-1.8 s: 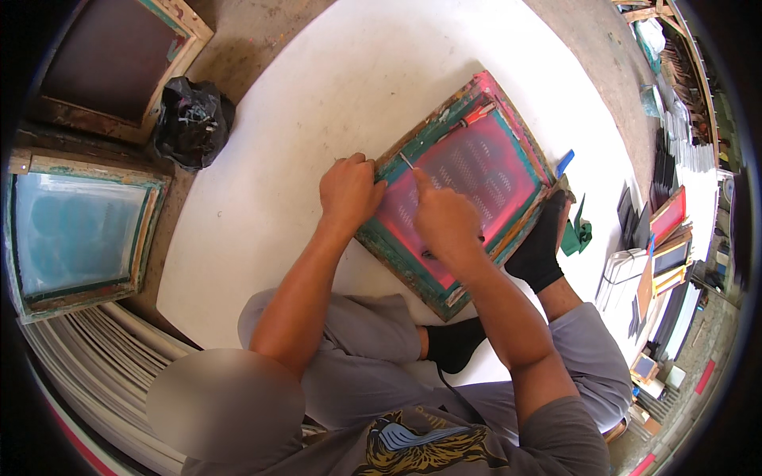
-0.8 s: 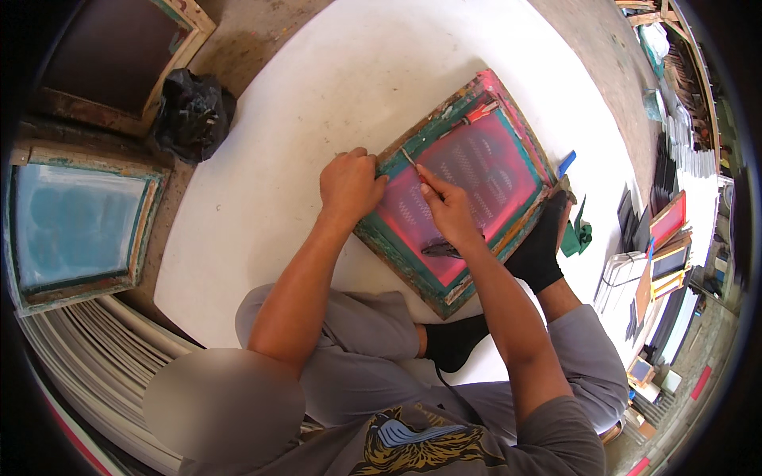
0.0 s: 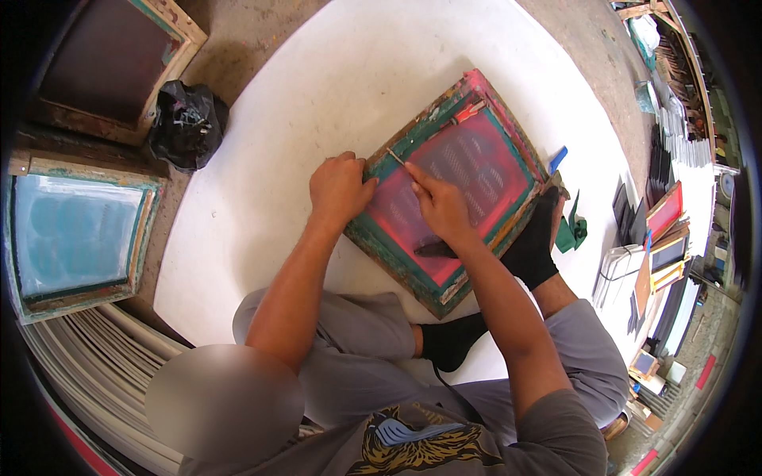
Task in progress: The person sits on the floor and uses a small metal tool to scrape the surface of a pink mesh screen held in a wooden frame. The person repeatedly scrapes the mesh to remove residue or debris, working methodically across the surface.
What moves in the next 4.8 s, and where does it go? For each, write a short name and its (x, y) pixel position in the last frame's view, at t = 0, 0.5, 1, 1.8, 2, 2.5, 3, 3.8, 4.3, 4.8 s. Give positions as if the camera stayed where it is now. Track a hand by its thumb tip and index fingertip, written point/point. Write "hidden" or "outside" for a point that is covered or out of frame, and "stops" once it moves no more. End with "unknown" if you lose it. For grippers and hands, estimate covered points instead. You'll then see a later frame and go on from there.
screwdriver with red and black handle: (410, 171) (410, 163) (416, 168) (418, 172) (419, 173) (420, 173) (416, 171) (415, 162) (417, 168) (404, 155)

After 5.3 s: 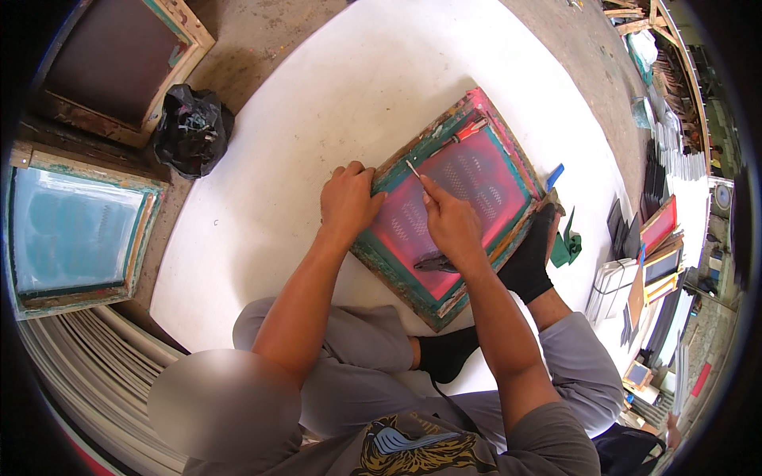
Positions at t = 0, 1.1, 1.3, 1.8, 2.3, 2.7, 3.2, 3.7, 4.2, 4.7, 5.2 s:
screwdriver with red and black handle: (421, 182) (428, 186) (425, 185) (423, 187) (416, 177) (432, 186) (446, 203) (426, 216) (431, 208) (428, 195) (447, 197)
left hand: (380, 195)/(371, 175) (380, 194)/(373, 175) (378, 195)/(371, 175) (377, 194)/(370, 178) (377, 197)/(370, 179) (379, 194)/(372, 177) (384, 204)/(373, 191) (375, 223)/(358, 210) (390, 204)/(382, 180) stops
right hand: (429, 198)/(425, 180) (427, 192)/(421, 170) (424, 194)/(419, 176) (424, 193)/(421, 172) (418, 179)/(413, 164) (434, 196)/(434, 176) (444, 208)/(447, 203) (424, 227)/(429, 212) (431, 219)/(434, 207) (431, 209)/(428, 191) (445, 208)/(449, 193)

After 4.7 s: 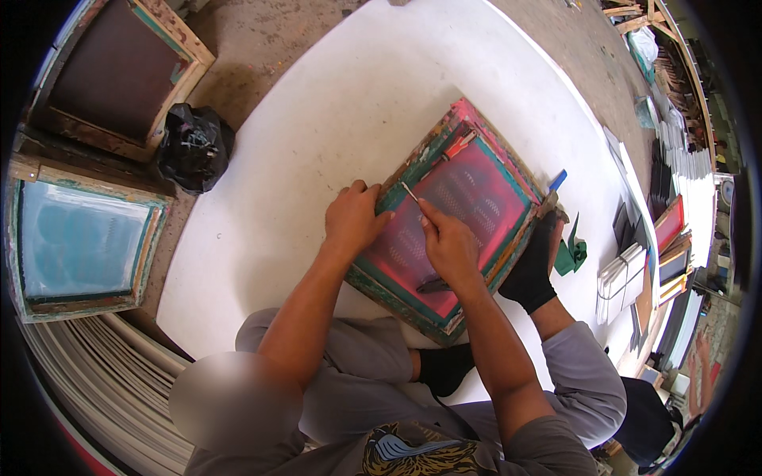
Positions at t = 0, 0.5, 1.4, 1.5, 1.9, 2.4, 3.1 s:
screwdriver with red and black handle: (421, 207) (442, 209) (465, 165) (468, 168) (481, 184) stops
screwdriver with stars-and-stripes handle: (454, 149) (454, 149) (453, 158) (455, 155) (422, 230) (397, 222) (423, 215)
left hand: (388, 216)/(377, 189) (388, 215)/(379, 188) (388, 215)/(379, 189) (388, 215)/(377, 190) (398, 182)/(396, 179) (401, 190)/(399, 201) (393, 214)/(378, 183)
right hand: (425, 221)/(423, 203) (441, 219)/(445, 204) (461, 162)/(461, 151) (462, 169)/(465, 157) (430, 203)/(411, 212) (399, 224)/(391, 230) (429, 230)/(430, 211)

